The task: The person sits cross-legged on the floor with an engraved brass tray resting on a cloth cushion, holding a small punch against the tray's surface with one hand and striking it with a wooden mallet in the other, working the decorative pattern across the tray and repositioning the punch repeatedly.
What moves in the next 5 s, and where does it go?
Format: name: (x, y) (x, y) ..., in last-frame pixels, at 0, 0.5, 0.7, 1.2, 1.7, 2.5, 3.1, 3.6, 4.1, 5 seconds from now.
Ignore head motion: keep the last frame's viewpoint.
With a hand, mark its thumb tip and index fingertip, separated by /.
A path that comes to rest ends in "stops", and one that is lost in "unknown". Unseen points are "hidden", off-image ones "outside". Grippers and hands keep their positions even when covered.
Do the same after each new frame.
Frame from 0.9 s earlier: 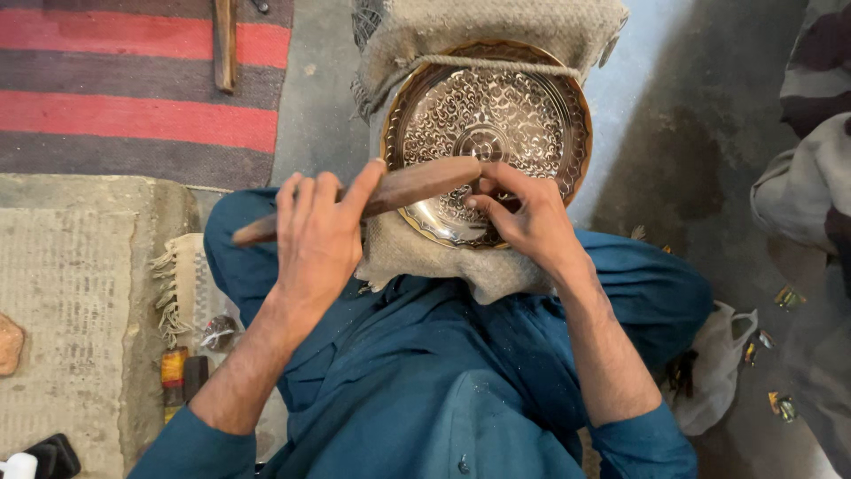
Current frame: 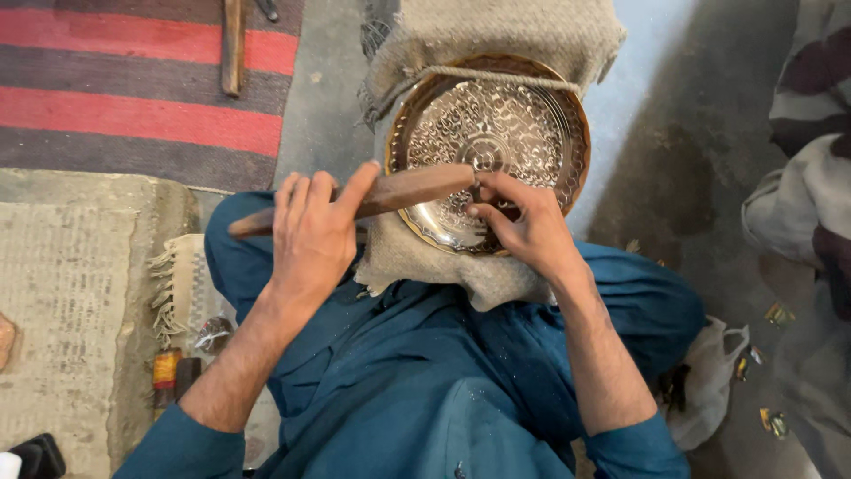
wooden mallet stick: (356, 200) (363, 195) (369, 191) (374, 171) (377, 183) (367, 185) (366, 188) (371, 183) (379, 165) (388, 187)
small metal punch: (477, 192) (489, 185) (487, 187) (486, 186) (488, 182) (488, 185) (487, 188) (486, 186) (485, 184) (506, 191)
left hand: (353, 213)/(367, 158) (353, 229)/(357, 165) (356, 227)/(367, 161) (351, 196)/(381, 135) (363, 219)/(375, 149) (357, 198)/(390, 138) (356, 197)/(386, 144) (356, 198)/(388, 142) (358, 196)/(381, 134) (370, 222)/(396, 152)
right hand: (472, 211)/(475, 182) (483, 200)/(488, 171) (483, 202)/(488, 171) (478, 203)/(485, 173) (482, 197)/(489, 170) (481, 199)/(487, 169) (481, 199)/(488, 169) (481, 199)/(486, 168) (483, 200)/(489, 168) (495, 203)/(508, 183)

